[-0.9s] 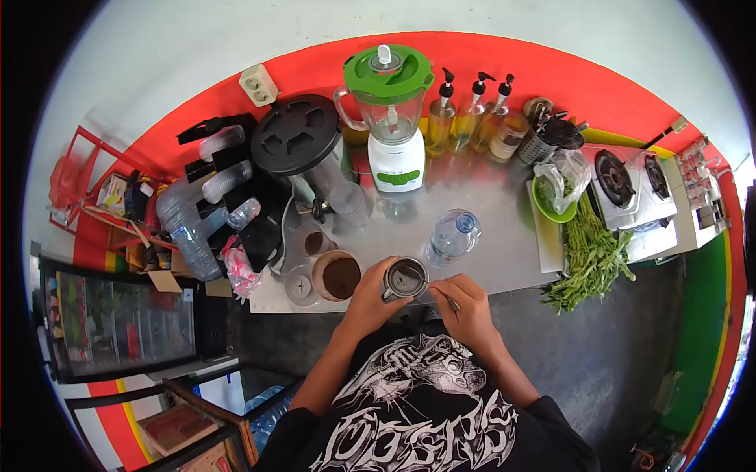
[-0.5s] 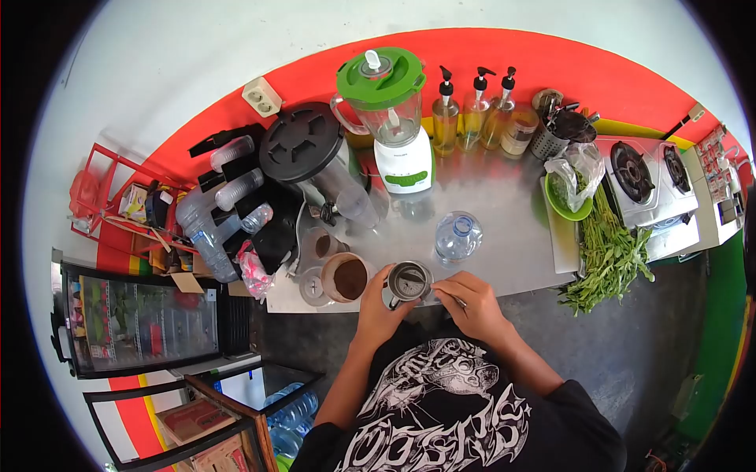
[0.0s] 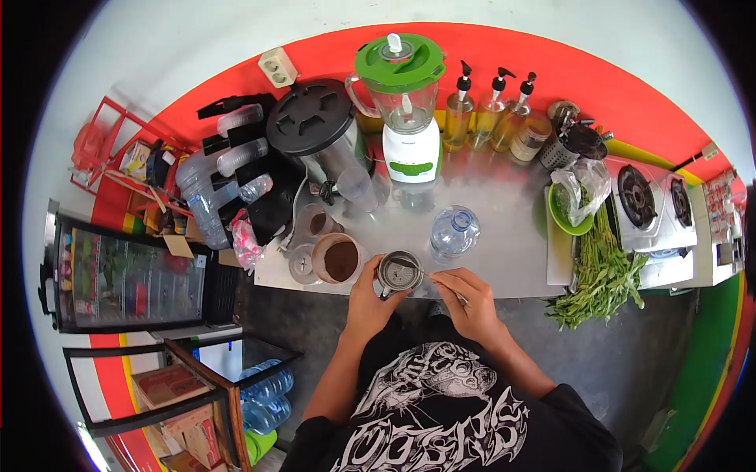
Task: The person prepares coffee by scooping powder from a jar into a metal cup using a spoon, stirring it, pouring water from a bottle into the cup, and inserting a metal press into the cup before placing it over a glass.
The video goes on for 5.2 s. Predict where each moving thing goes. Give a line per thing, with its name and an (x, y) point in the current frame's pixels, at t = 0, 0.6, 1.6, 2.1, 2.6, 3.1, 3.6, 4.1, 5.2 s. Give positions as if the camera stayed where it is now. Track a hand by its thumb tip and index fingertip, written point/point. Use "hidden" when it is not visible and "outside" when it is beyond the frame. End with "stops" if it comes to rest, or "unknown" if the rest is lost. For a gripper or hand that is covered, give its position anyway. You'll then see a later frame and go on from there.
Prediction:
metal coffee filter cup: (399, 273) (397, 267) (350, 176) stops
metal spoon: (449, 290) (438, 273) (430, 227) (426, 237) (415, 269) (410, 269) (397, 281) hidden hidden
clear glass with dark coffee: hidden hidden (396, 270) (396, 270) (396, 270) (401, 269) (389, 282) (402, 291) (401, 293)
left hand: (406, 291)/(384, 258) (404, 288)/(377, 251) (362, 190)/(334, 166) (359, 197)/(334, 166) (362, 241)/(348, 212) (408, 290)/(391, 248) (398, 298)/(384, 262) (411, 309)/(401, 273) (415, 310)/(405, 274)
right hand: (437, 289)/(432, 277) (452, 284)/(445, 273) (455, 239)/(451, 236) (447, 250)/(441, 245) (427, 276)/(426, 265) (410, 272)/(409, 267) (398, 283)/(400, 279) (405, 300)/(409, 295) (400, 295)/(404, 292)

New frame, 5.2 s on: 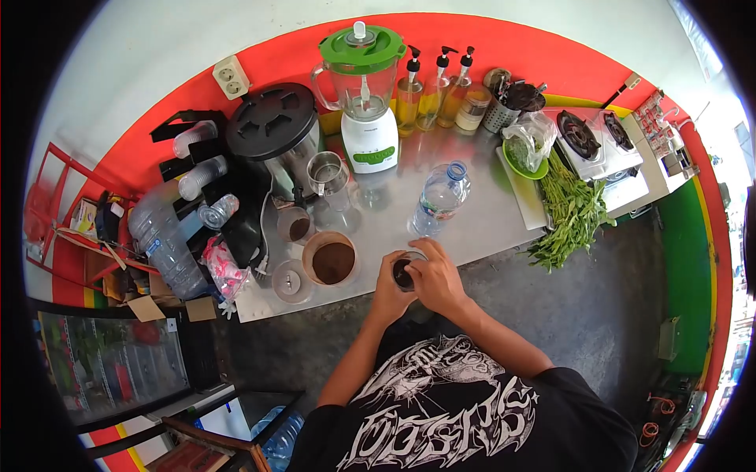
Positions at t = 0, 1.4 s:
right hand: (409, 270)/(411, 267) (399, 261)/(399, 257)

